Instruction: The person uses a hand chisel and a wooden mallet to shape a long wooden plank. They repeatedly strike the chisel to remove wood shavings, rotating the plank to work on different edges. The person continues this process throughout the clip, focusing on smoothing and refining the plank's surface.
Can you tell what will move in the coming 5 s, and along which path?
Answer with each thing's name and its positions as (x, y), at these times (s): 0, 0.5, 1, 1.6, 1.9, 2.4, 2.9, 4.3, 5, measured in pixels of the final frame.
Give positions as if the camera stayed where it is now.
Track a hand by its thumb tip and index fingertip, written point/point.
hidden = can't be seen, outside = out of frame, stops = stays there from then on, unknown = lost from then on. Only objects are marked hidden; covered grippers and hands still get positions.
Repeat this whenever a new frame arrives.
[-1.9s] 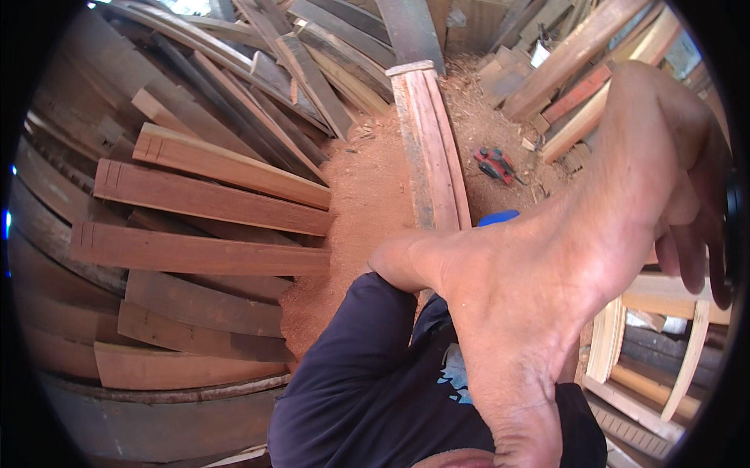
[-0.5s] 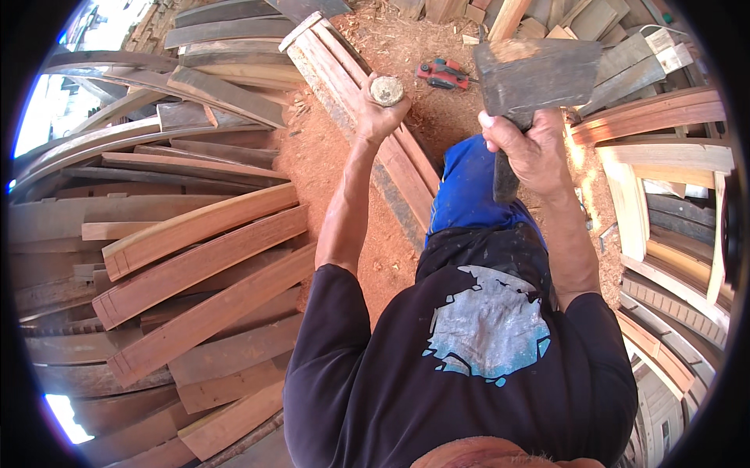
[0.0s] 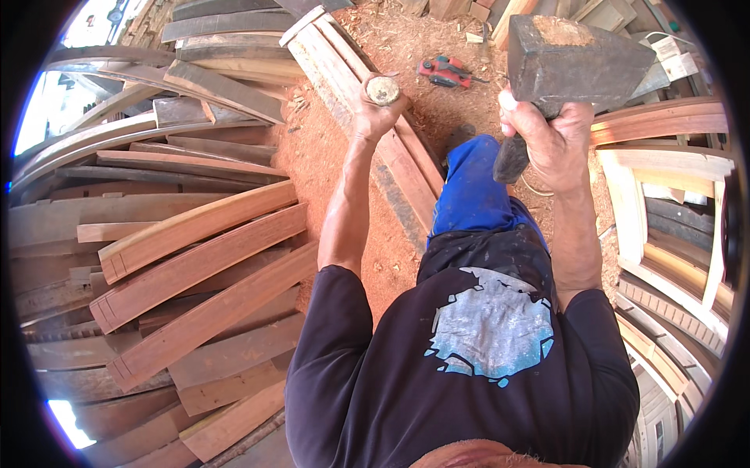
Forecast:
wooden-handled chisel: (381, 91) (383, 106) (382, 109) (382, 112) (397, 134) (397, 127) (391, 129) (425, 151) (432, 158)
dark axe used as a mallet: (562, 84) (420, 78) (471, 45) (471, 56) (428, 118) (467, 85) (470, 88) (459, 125) (468, 137)
left hand: (407, 91)/(395, 84) (404, 100)/(391, 84) (406, 105)/(393, 98) (408, 109)/(393, 103) (421, 120)/(410, 102) (420, 124)/(406, 112) (417, 124)/(402, 119) (448, 149)/(433, 135) (446, 154)/(431, 144)
right hand: (503, 98)/(503, 97) (425, 109)/(431, 96) (429, 91)/(444, 93) (443, 90)/(440, 72) (436, 130)/(444, 121) (447, 117)/(453, 111) (458, 126)/(462, 108) (452, 157)/(443, 137) (459, 159)/(475, 149)

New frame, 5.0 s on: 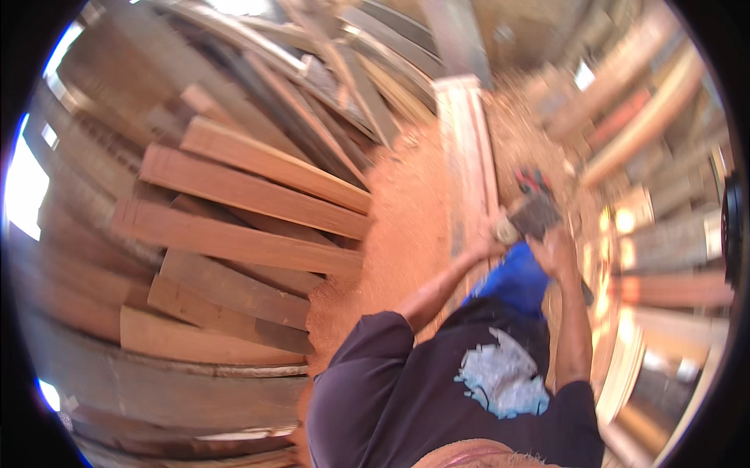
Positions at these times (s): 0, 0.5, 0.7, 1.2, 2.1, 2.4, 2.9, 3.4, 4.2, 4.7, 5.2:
wooden-handled chisel: (505, 232) (492, 201) (488, 216) (494, 203) (540, 195) (533, 210) (529, 217) (497, 234) (494, 246) (498, 232) (489, 235)
dark axe used as a mallet: (539, 225) (578, 215) (581, 211) (562, 214) (580, 236) (607, 246) (571, 236) (605, 241) (587, 249) (559, 247) (532, 250)
left hand: (516, 233)/(509, 221) (511, 210)/(500, 202) (508, 223)/(499, 214) (512, 211)/(503, 202) (550, 208)/(544, 196) (547, 223)/(541, 211) (540, 232)/(541, 222) (512, 246)/(508, 237) (510, 254)/(505, 247) (514, 239)/(508, 230) (510, 244)/(509, 227)
right hand: (527, 237)/(539, 236) (556, 230)/(560, 212) (556, 224)/(558, 213) (547, 230)/(554, 214) (563, 248)/(569, 233) (586, 246)/(588, 245) (557, 251)/(565, 239) (575, 247)/(583, 233) (556, 261)/(559, 255) (542, 268)/(549, 248) (529, 271)/(537, 258)

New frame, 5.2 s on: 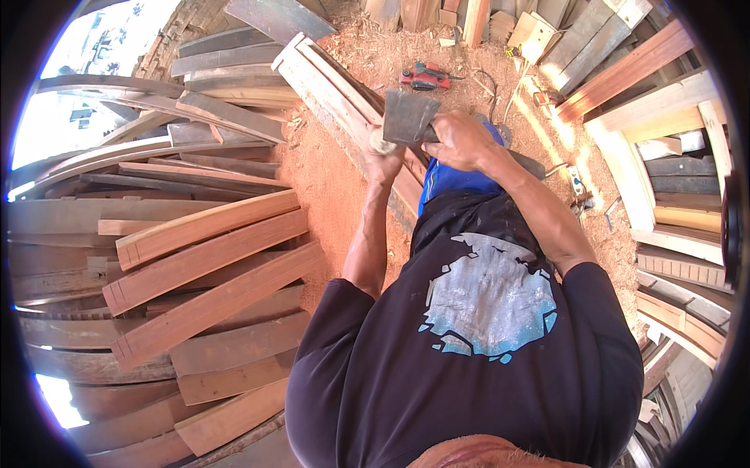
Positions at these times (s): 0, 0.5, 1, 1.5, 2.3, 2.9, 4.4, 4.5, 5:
wooden-handled chisel: (382, 142) (405, 154) (375, 137) (379, 216) (374, 214) (371, 218) (403, 160) (405, 160) (394, 157)
dark axe used as a mallet: (421, 124) (463, 90) (456, 116) (490, 118) (477, 112) (529, 106) (589, 170) (586, 162) (452, 138)
left hand: (408, 135)/(395, 123) (426, 152)/(416, 146) (398, 127)/(388, 124) (415, 193)/(392, 159) (418, 192)/(392, 165) (420, 204)/(386, 174) (428, 154)/(413, 141) (429, 156)/(414, 142) (411, 145)/(397, 140)
right hand: (431, 145)/(433, 128) (443, 120)/(449, 115) (431, 144)/(431, 120) (454, 126)/(462, 121) (447, 132)/(455, 129) (506, 136)/(509, 135) (517, 216)/(528, 202) (515, 212)/(527, 197) (470, 186)/(474, 159)

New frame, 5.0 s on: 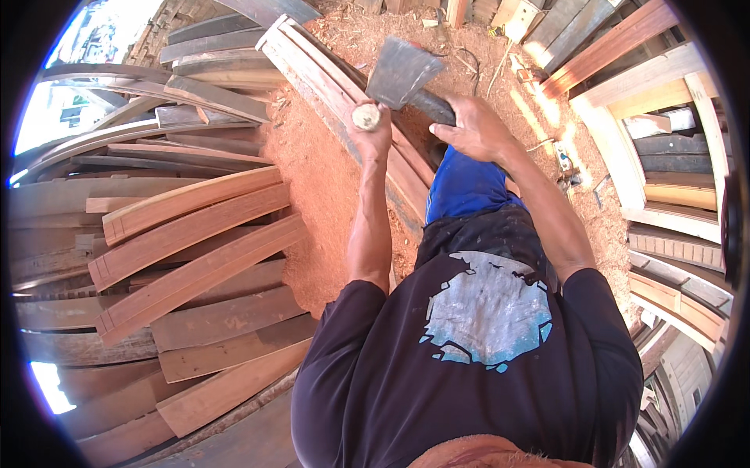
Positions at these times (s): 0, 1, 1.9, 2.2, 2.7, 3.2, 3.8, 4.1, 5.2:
wooden-handled chisel: (367, 117) (379, 128) (380, 123) (394, 140) (405, 148) (398, 144) (399, 152) (413, 167) (407, 160)
dark axe used as a mallet: (416, 87) (448, 65) (456, 76) (422, 122) (431, 132) (486, 86) (481, 98) (442, 153) (482, 120)
left hand: (382, 105)/(369, 101) (400, 122)/(388, 114) (403, 116)/(391, 111) (417, 130)/(403, 117) (427, 139)/(417, 128) (420, 137)/(410, 131) (422, 144)/(411, 138) (436, 158)/(424, 145) (430, 153)/(419, 149)
right hand: (436, 131)/(440, 107) (456, 121)/(455, 87) (461, 127)/(459, 92) (451, 151)/(453, 132) (458, 157)/(460, 134) (481, 136)/(480, 101) (487, 152)/(486, 118) (476, 176)/(475, 155) (501, 173)/(503, 145)

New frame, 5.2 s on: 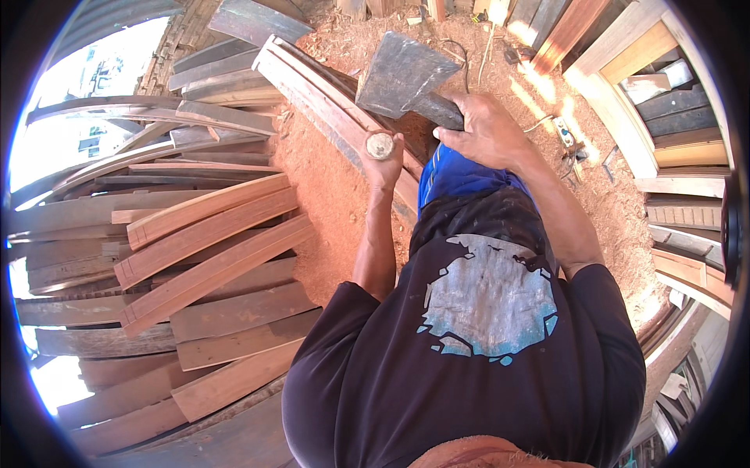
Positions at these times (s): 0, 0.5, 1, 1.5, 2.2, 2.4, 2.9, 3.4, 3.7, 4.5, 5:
wooden-handled chisel: (379, 146) (393, 151) (409, 92) (423, 108) (360, 183) (341, 206) (347, 207) (348, 199) (351, 204) (368, 207) (390, 233)
dark axe used as a mallet: (417, 90) (424, 124) (484, 117) (513, 70) (502, 98) (515, 110) (503, 96) (508, 85) (506, 85) (511, 88) (528, 122)
left hand: (399, 136)/(388, 134) (417, 143)/(402, 134) (430, 94)/(412, 88) (440, 114)/(428, 109) (384, 173)/(354, 157) (384, 179)/(348, 160) (384, 177)/(350, 163) (383, 173)/(356, 162) (383, 173)/(359, 166) (391, 163)/(366, 158) (417, 184)/(390, 173)
right hand: (444, 136)/(448, 110) (456, 159)/(457, 140) (450, 140)/(452, 113) (484, 82)/(493, 87) (493, 110)/(499, 109) (511, 122)/(516, 119) (505, 107)/(511, 107) (512, 96)/(519, 97) (511, 95)/(518, 96) (516, 108)/(527, 109) (542, 150)/(548, 141)

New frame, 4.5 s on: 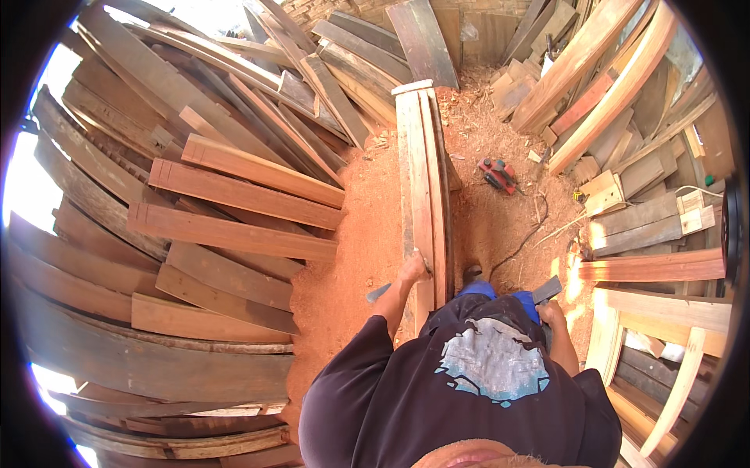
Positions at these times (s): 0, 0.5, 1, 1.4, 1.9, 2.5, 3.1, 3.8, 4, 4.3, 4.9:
wooden-handled chisel: (388, 289) (387, 318) (399, 332) (391, 333) (433, 306) (391, 326) (392, 324) (428, 269) (444, 270) (444, 278) (433, 307)
dark axe used as a mallet: (546, 294) (536, 317) (540, 372) (523, 358) (509, 362) (475, 355) (479, 364) (490, 350) (512, 349) (521, 361) (457, 316)
left hand: (428, 275)/(415, 253) (432, 302)/(421, 279) (439, 315)/(418, 291) (436, 317)/(418, 291) (438, 316)/(429, 285) (435, 322)/(427, 288) (436, 320)/(427, 286) (446, 283)/(444, 263) (462, 280)/(462, 262) (458, 289)/(460, 274) (448, 310)/(452, 295)
right hand: (536, 311)/(542, 314) (526, 342)/(536, 339) (531, 381)/(532, 383) (515, 359)/(513, 363) (484, 358)/(486, 362) (451, 356)/(457, 350) (456, 359)/(463, 353) (464, 359)/(473, 351) (477, 358)/(490, 348) (481, 361)/(492, 357) (458, 338)/(471, 324)

